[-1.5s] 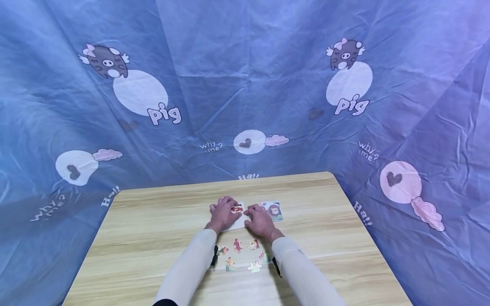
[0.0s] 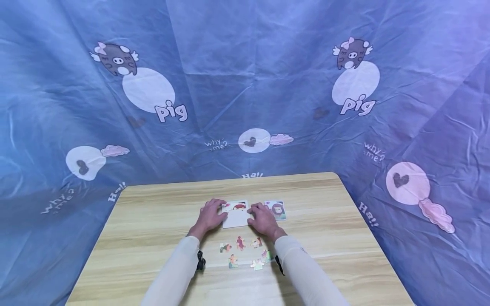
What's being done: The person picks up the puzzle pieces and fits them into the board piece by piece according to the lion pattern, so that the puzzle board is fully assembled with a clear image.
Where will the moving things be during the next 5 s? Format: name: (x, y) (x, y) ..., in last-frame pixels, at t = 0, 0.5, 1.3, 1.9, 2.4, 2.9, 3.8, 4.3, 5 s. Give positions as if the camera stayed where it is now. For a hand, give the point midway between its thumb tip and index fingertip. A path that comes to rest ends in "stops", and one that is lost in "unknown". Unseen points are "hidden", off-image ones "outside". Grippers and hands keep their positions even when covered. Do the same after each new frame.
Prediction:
orange and dark green puzzle piece: (226, 247) (226, 247) (226, 247) (226, 247) (225, 244) (223, 243) (222, 237) (221, 221) (224, 213)
left hand: (230, 209) (227, 218) (229, 238) (226, 252) (225, 248) (223, 246) (221, 237) (221, 220) (223, 212)

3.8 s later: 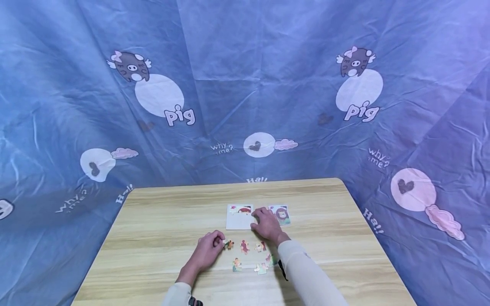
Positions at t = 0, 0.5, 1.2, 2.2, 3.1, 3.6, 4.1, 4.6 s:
orange and dark green puzzle piece: (229, 245) (227, 228) (230, 220) (232, 217) (235, 220) stops
left hand: (228, 245) (227, 227) (229, 219) (231, 217) (235, 221) stops

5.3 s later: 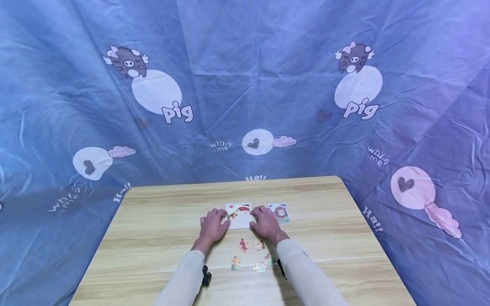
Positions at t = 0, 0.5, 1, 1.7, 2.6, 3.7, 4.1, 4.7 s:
red lion mane puzzle piece: (243, 244) (243, 244) (243, 244) (243, 245) (242, 241) (237, 226) (236, 221) (235, 216)
left hand: (232, 219) (235, 227) (243, 238) (248, 247) (250, 244) (241, 224) (240, 218) (238, 215)

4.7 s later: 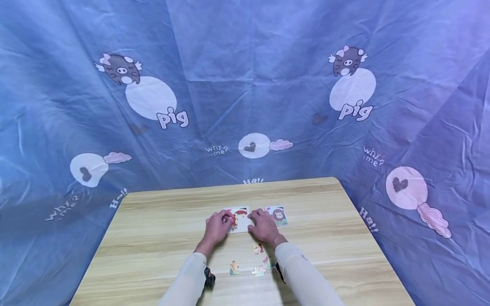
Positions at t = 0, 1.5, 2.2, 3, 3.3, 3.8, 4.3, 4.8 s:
left hand: (237, 220) (238, 217) (240, 219) (240, 222) (243, 230) (247, 238) (256, 249) (260, 252)

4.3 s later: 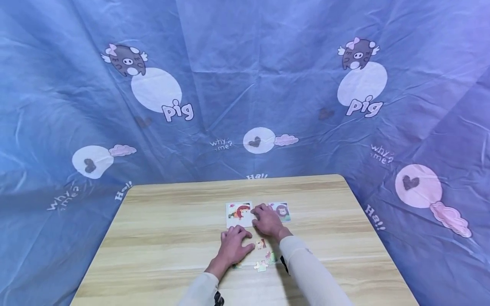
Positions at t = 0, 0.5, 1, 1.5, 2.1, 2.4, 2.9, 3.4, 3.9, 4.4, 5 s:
lion face puzzle piece: (261, 244) (261, 244) (260, 243) (256, 244) (253, 243) (249, 237) (242, 222) (243, 214) stops
left hand: (258, 244) (262, 247) (264, 245) (259, 248) (257, 246) (251, 239) (244, 223) (244, 216) (245, 215) (245, 215) (249, 215)

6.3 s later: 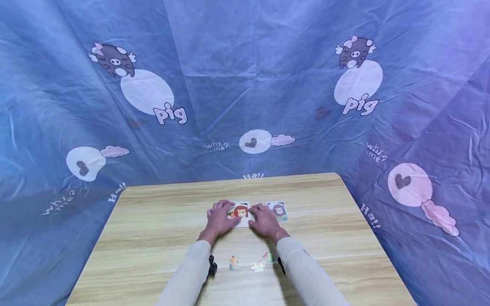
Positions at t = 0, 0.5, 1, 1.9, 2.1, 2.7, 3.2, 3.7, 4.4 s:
left hand: (241, 213) (230, 217) (229, 220) stops
right hand: (252, 218) (253, 218) (252, 218) (256, 227) (258, 233) (266, 251) (272, 263) (275, 263) (277, 265)

